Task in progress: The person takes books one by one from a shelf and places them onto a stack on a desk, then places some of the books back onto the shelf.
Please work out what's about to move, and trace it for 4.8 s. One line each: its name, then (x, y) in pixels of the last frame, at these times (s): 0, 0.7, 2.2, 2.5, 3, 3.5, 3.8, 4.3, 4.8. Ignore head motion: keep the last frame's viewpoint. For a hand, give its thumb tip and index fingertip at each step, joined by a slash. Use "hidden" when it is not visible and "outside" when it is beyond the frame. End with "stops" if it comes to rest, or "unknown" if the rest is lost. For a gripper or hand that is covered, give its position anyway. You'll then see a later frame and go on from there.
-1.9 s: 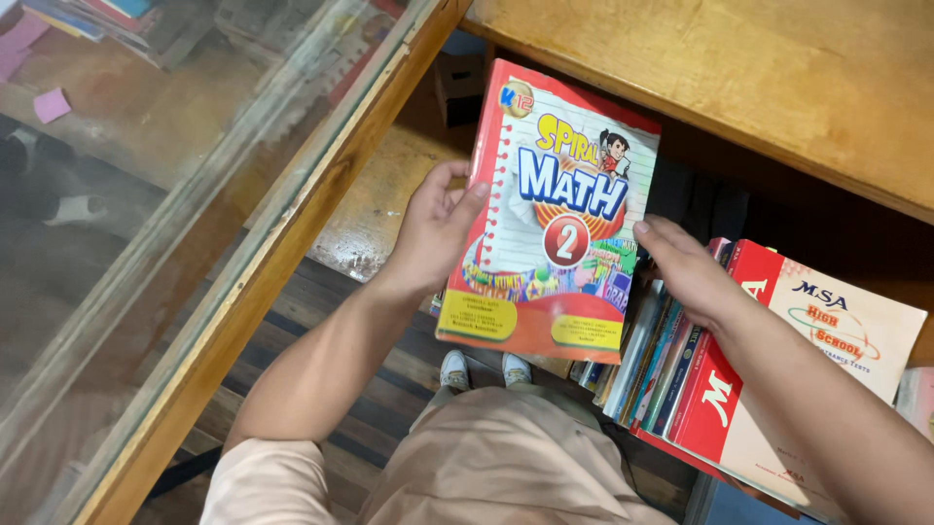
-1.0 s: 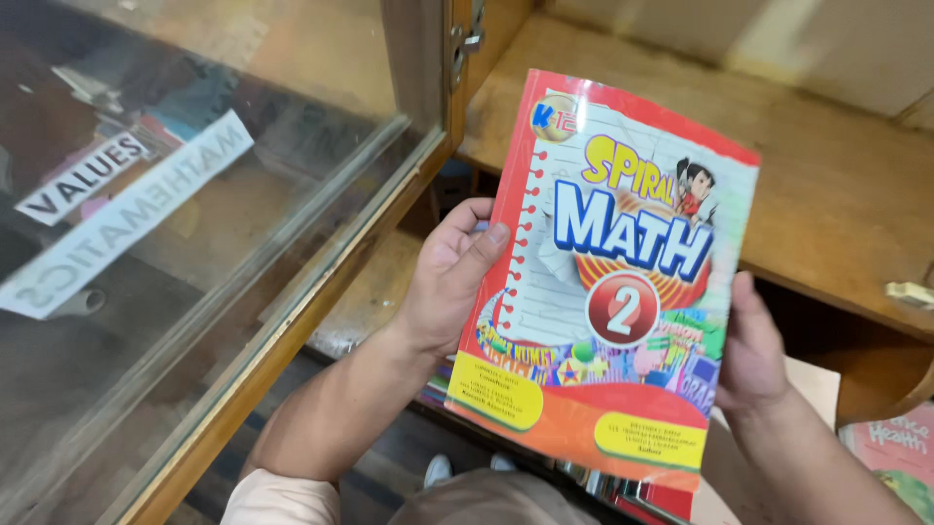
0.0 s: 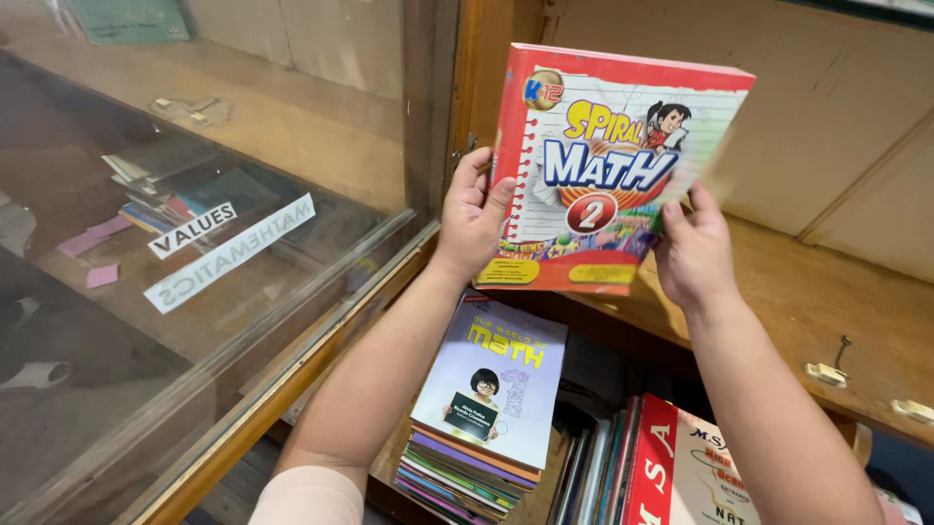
red Spiral Math 2 book: (606, 172) (551, 86) (516, 80) (519, 79) (515, 85) (513, 77) stops
left hand: (511, 183)/(504, 154) (550, 149)/(524, 129) (531, 213)/(504, 174) (525, 189)/(507, 154) (528, 198)/(506, 161) (523, 265)/(526, 240) (466, 336)/(474, 327) (471, 348)/(454, 357) (469, 355)/(457, 361)
right hand: (665, 204)/(670, 172) (562, 76)/(557, 81) (534, 78)/(536, 79) (544, 80)/(534, 82) (532, 84)/(540, 77) (539, 226)/(531, 221) (554, 349)/(549, 348) (562, 388)/(578, 403) (561, 395)/(578, 408)

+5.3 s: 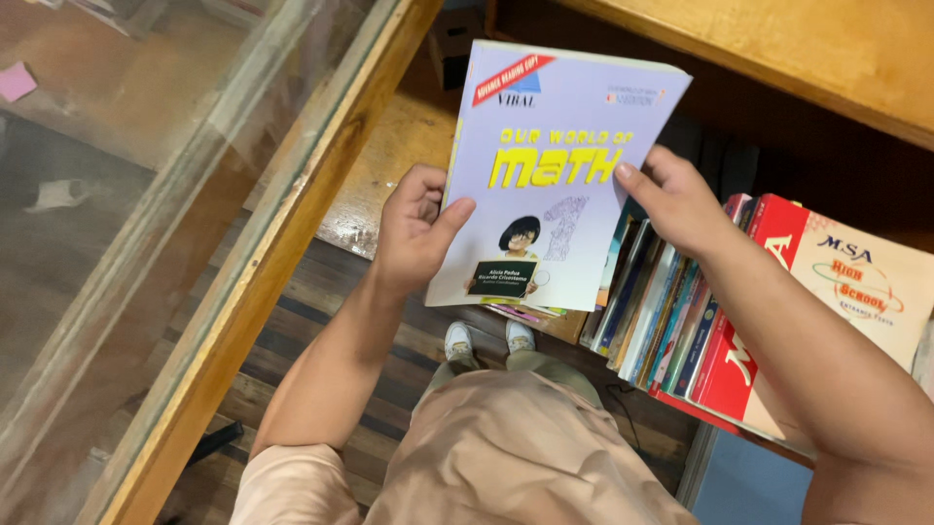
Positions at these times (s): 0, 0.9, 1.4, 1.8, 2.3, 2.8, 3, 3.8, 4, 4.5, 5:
lavender Our World of Math book: (547, 178) outside outside outside outside outside outside outside outside outside outside
left hand: (467, 207)/(457, 200) outside outside outside outside outside outside outside outside outside outside
right hand: (619, 171)/(614, 161) outside unknown

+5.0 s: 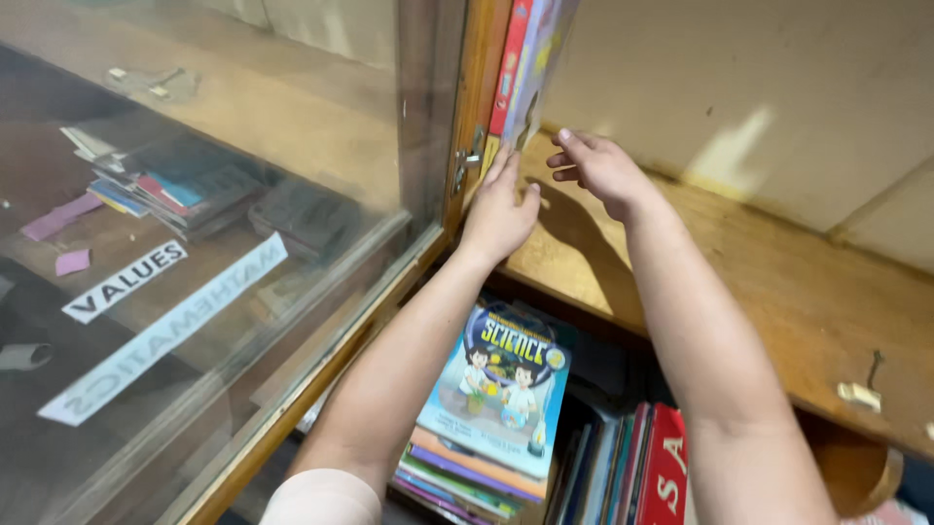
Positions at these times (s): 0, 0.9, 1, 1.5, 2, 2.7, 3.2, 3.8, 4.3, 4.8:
teal Breaking Through Science 2 book: (502, 386) (511, 382) (512, 383) (511, 383) (506, 389) (581, 327) (780, 188) (744, 155) (646, 110) (568, 94)
left hand: (538, 197)/(520, 162) (465, 349)/(466, 354) (458, 345)/(458, 349) (472, 355)/(448, 359) (456, 387)/(459, 360) (484, 324)/(487, 304) (608, 158)/(619, 123) (605, 149)/(609, 111) (606, 165)/(578, 129) (578, 147)/(544, 117)
right hand: (560, 136)/(552, 142) (554, 402)/(576, 430) (554, 406)/(578, 430) (558, 406)/(580, 424) (569, 390)/(590, 355) (639, 361)/(636, 333) (887, 225)/(897, 188) (820, 191)/(881, 150) (669, 136)/(676, 89) (570, 86)/(561, 75)

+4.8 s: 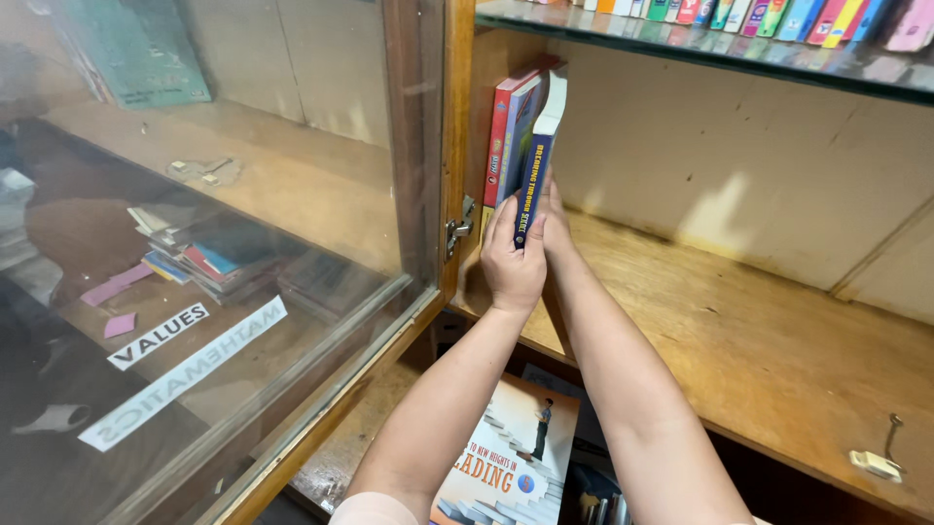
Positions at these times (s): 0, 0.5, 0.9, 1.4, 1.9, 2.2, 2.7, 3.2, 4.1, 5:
teal Breaking Through Science 2 book: (540, 168) (520, 181) (522, 173) (531, 157) (538, 162) (536, 157) (531, 166) stops
orange and white Reading book: (511, 459) (511, 459) (511, 459) (511, 459) (511, 459) (511, 459) (511, 459) (503, 462) (501, 453) (549, 398)
left hand: (548, 210)/(518, 187) (526, 285)/(513, 256) (528, 320)/(500, 272) (534, 289)/(512, 245) (542, 288)/(519, 248) (539, 288)/(516, 247) (491, 375)/(498, 370) (467, 430)/(462, 427) (478, 445)/(465, 440) (491, 380)/(492, 376)
right hand: (545, 161)/(541, 152) (527, 184)/(531, 174) (551, 177)/(536, 172) (538, 142)/(535, 156) (523, 164)/(531, 168) (533, 260)/(529, 244) (564, 453)/(562, 432) (574, 478)/(585, 480) (560, 468)/(585, 445) (684, 404)/(692, 366)

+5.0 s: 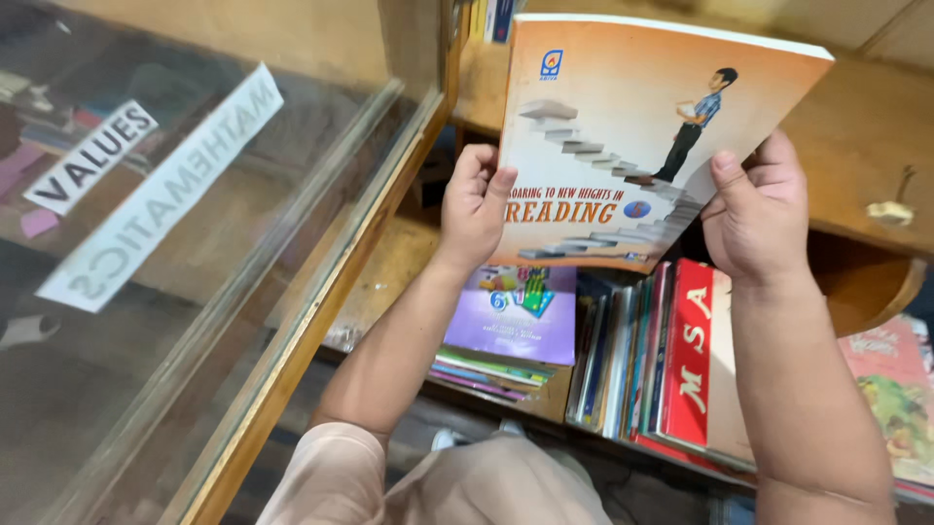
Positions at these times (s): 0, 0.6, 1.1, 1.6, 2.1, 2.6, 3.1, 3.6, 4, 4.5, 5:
orange and white Reading book: (628, 146) outside outside outside outside outside outside outside outside outside outside
left hand: (510, 176)/(507, 176) outside outside outside (539, 1)/outside (549, 151)/(523, 82) (557, 99)/(516, 34) (543, 82)/(528, 23) (538, 77)/(524, 18) (539, 74)/(524, 10) (547, 157)/(556, 125)
right hand: (723, 163)/(732, 122) outside outside outside outside outside outside outside outside (560, 5)/outside (598, 273)/(586, 256)

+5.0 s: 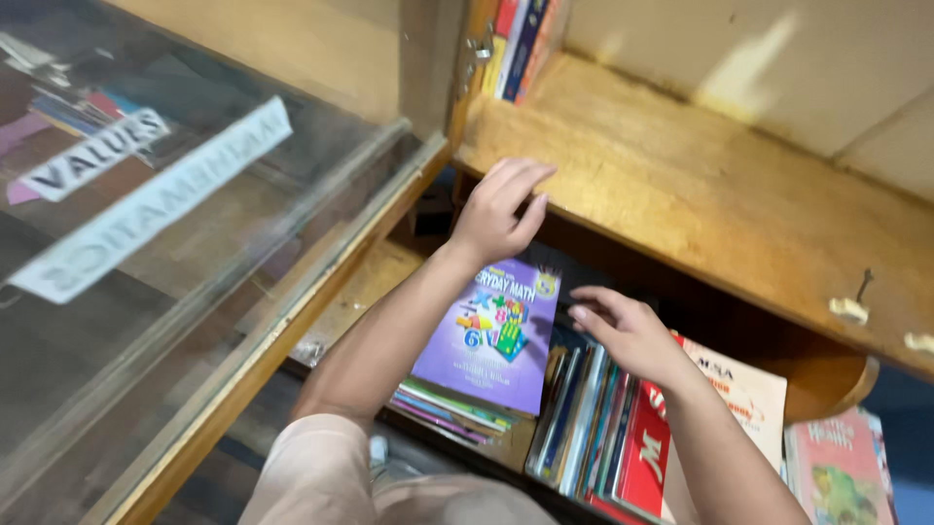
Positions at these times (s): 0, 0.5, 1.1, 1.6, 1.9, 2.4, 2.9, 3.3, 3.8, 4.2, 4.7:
purple Everyday Math 5 book: (493, 328) (501, 324) (504, 322) (505, 320) (500, 323) (508, 324) (564, 271) (689, 174) (817, 72) (772, 40) outside
left hand: (546, 203)/(558, 175) (465, 274)/(467, 270) (471, 303)/(450, 291) (481, 290)/(453, 282) (466, 303)/(453, 284) (470, 321)/(457, 283) (494, 263)/(483, 216) (586, 147)/(575, 72) (684, 29)/outside (683, 45)/outside (676, 25)/outside
right hand: (581, 320)/(571, 302) (550, 318)/(555, 322) (554, 330)/(568, 333) (551, 323)/(560, 315) (545, 324)/(562, 314) (568, 315)/(570, 282) (656, 276)/(656, 255) (759, 239)/(769, 202) (857, 173)/(880, 133) (806, 114)/(863, 80) outside

